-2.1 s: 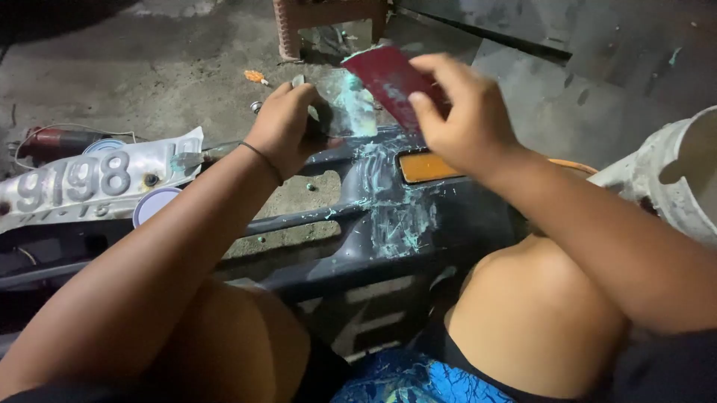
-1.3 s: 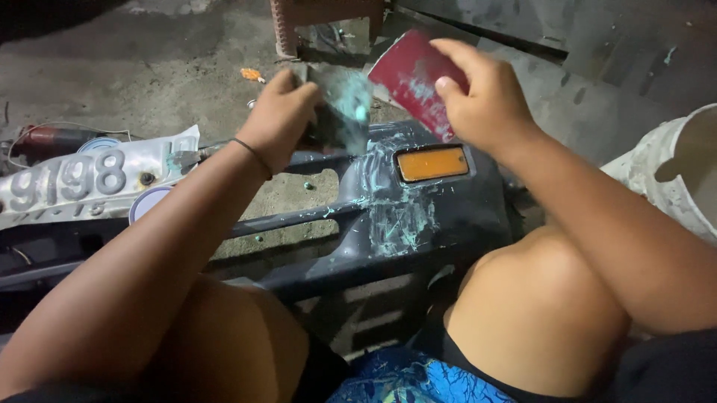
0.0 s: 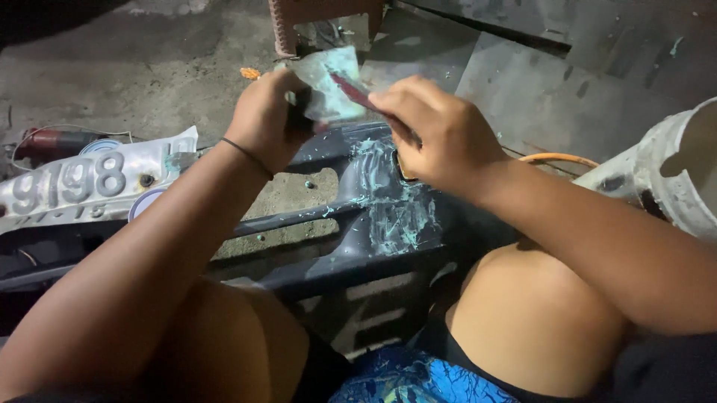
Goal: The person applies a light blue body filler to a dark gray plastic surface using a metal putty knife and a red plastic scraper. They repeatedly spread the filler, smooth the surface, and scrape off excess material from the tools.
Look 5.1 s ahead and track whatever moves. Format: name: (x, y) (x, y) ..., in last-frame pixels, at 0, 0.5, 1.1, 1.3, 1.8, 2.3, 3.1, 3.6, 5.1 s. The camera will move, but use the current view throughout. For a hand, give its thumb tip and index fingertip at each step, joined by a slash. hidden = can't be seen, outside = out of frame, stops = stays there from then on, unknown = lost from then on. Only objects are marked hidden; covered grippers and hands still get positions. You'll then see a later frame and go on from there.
metal putty knife: (323, 86) (310, 75) (335, 125) (323, 108) (331, 102) (313, 85) (336, 130) (340, 111) (334, 122)
red plastic scraper: (367, 102) (414, 117) (395, 127) (383, 136) (386, 108) (431, 165) (393, 127) (392, 98) (391, 128)
left hand: (302, 90)/(298, 89) (288, 89)/(285, 76) (326, 110)/(319, 108) (320, 103)/(313, 100) (314, 100)/(306, 107) (292, 91)/(288, 80) (329, 115)/(327, 111) (339, 128)/(328, 112) (322, 106)/(317, 105)
right hand: (398, 124)/(375, 102) (443, 111)/(421, 96) (410, 124)/(396, 94) (396, 138)/(378, 107) (400, 120)/(382, 101) (437, 162)/(431, 158) (412, 127)/(399, 99) (417, 111)/(403, 89) (407, 130)/(393, 98)

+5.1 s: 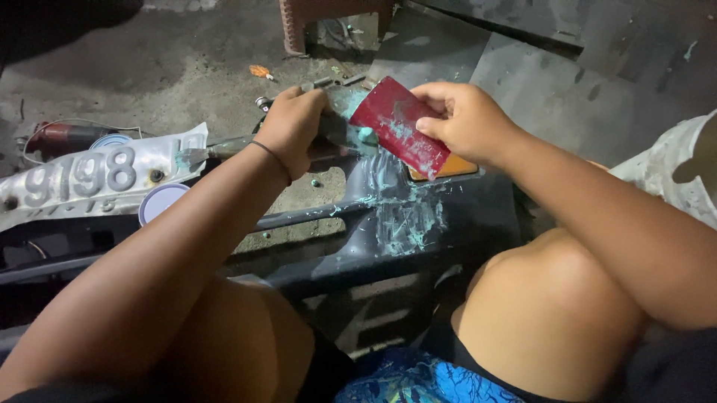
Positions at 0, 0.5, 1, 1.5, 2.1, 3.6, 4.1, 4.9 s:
metal putty knife: (344, 120) (347, 108) (317, 67) (341, 83) (344, 80) (349, 122) (326, 66) (328, 67)
red plastic scraper: (401, 128) (400, 98) (423, 160) (414, 127) (412, 104) (410, 110) (382, 175) (392, 87)
left hand: (332, 104)/(327, 102) (328, 99)/(320, 95) (289, 69)/(286, 70) (317, 80)/(310, 76) (332, 81)/(321, 74) (330, 107)/(326, 106) (298, 70)/(299, 70) (332, 109)/(300, 77)
right hand: (417, 130)/(404, 97) (431, 108)/(401, 83) (453, 160)/(429, 153) (424, 124)/(417, 115) (420, 107)/(423, 93) (427, 106)/(423, 73) (401, 160)/(369, 151) (423, 111)/(410, 93)

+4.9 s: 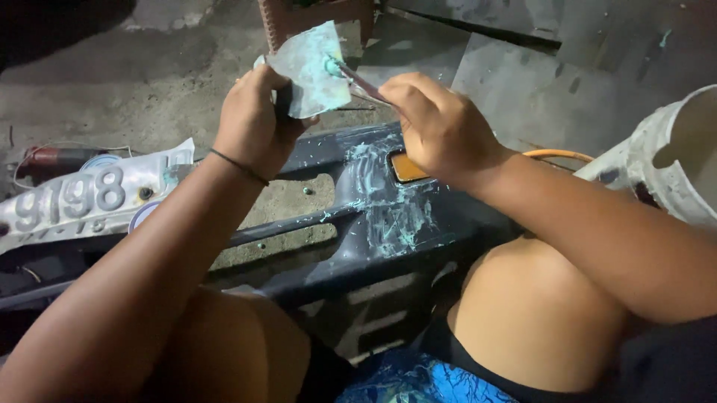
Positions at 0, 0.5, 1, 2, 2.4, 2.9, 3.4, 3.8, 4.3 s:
metal putty knife: (307, 73) (297, 66) (333, 125) (327, 107) (309, 85) (301, 85) (331, 125) (312, 98) (334, 112)
red plastic scraper: (367, 88) (388, 177) (398, 95) (368, 94) (367, 105) (396, 104) (394, 103) (371, 161) (377, 96)
left hand: (314, 113)/(279, 84) (280, 108)/(265, 70) (313, 109)/(313, 109) (308, 100)/(302, 97) (286, 87)/(282, 92) (276, 79)/(274, 69) (312, 105)/(310, 109) (313, 129)/(300, 103) (315, 101)/(307, 99)
right hand: (400, 110)/(385, 93) (421, 175)/(401, 169) (422, 89)/(414, 58) (395, 109)/(374, 86) (392, 123)/(373, 107) (426, 100)/(405, 74) (415, 96)/(400, 68) (387, 148)/(362, 127) (399, 110)/(388, 75)

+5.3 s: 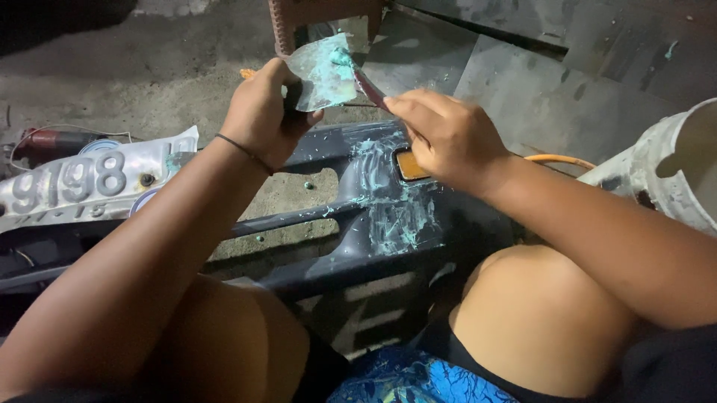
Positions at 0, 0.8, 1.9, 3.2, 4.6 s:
metal putty knife: (318, 75) (351, 118) (338, 123) (314, 66) (337, 95)
red plastic scraper: (374, 93) (422, 85) (395, 117) (382, 101) (410, 89)
left hand: (294, 79)/(288, 86) (334, 100)/(325, 106) (325, 101)/(319, 103) (287, 70)/(295, 72) (325, 93)/(314, 90)
right hand: (414, 124)/(391, 104) (444, 78)/(439, 48) (413, 112)/(407, 82) (414, 140)/(405, 132) (425, 91)/(433, 108)

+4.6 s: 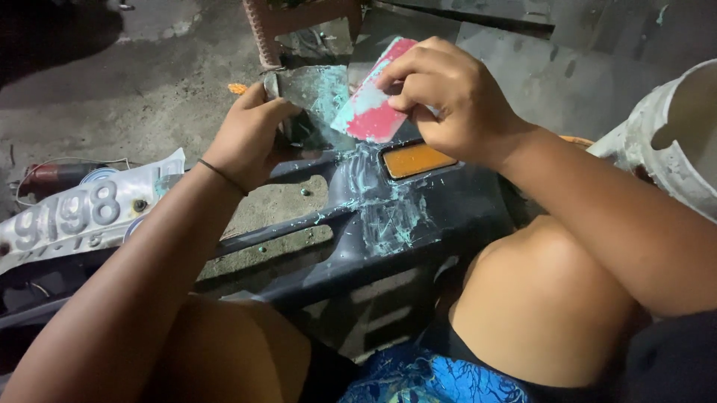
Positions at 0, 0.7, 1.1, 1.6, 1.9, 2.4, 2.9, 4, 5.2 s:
metal putty knife: (311, 106) (314, 102) (308, 80) (315, 89) (329, 118) (325, 127) (325, 133) (320, 97) (327, 115)
red plastic scraper: (378, 95) (407, 69) (408, 69) (405, 74) (408, 84) (395, 107) (392, 112) (362, 84) (408, 73)
left hand: (299, 106)/(288, 104) (294, 96)/(279, 103) (290, 91)/(288, 79) (298, 99)/(295, 75) (309, 115)/(312, 95) (301, 111)/(288, 117) (299, 114)/(289, 116) (295, 97)/(289, 97) (301, 112)/(304, 117)
right hand: (394, 95)/(402, 111) (420, 75)/(417, 57) (416, 73)/(423, 56) (412, 68)/(418, 43) (415, 77)/(412, 43) (395, 106)/(399, 63) (390, 110)/(389, 74) (375, 97)/(373, 71) (417, 56)/(410, 49)

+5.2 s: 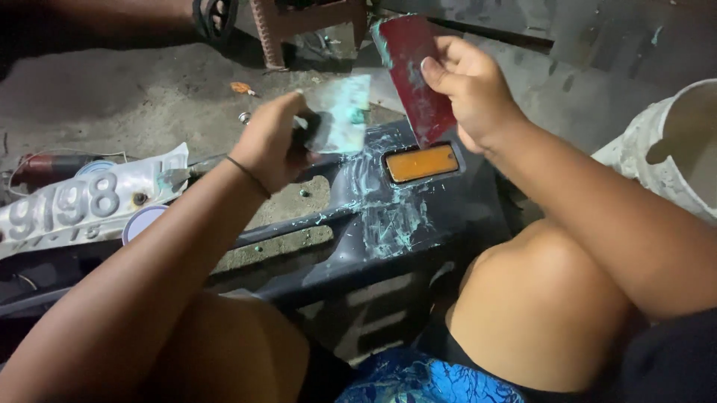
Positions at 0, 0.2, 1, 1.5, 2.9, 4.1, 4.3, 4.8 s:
metal putty knife: (334, 115) (357, 125) (342, 111) (336, 111) (321, 80) (314, 95) (322, 116) (323, 135)
red plastic scraper: (416, 78) (407, 90) (409, 103) (409, 113) (377, 68) (407, 94) (408, 93) (379, 124)
left hand: (308, 112)/(311, 117) (328, 121)/(326, 124) (314, 107)/(315, 111) (307, 106)/(317, 116) (305, 98)/(286, 103) (291, 94)/(288, 83) (299, 110)/(297, 100) (304, 112)/(299, 117)
right hand: (426, 62)/(418, 55) (414, 72)/(397, 67) (411, 90)/(393, 57) (411, 102)/(391, 74) (379, 102)/(395, 97) (419, 83)/(421, 55) (424, 79)/(416, 45) (390, 111)/(374, 78)

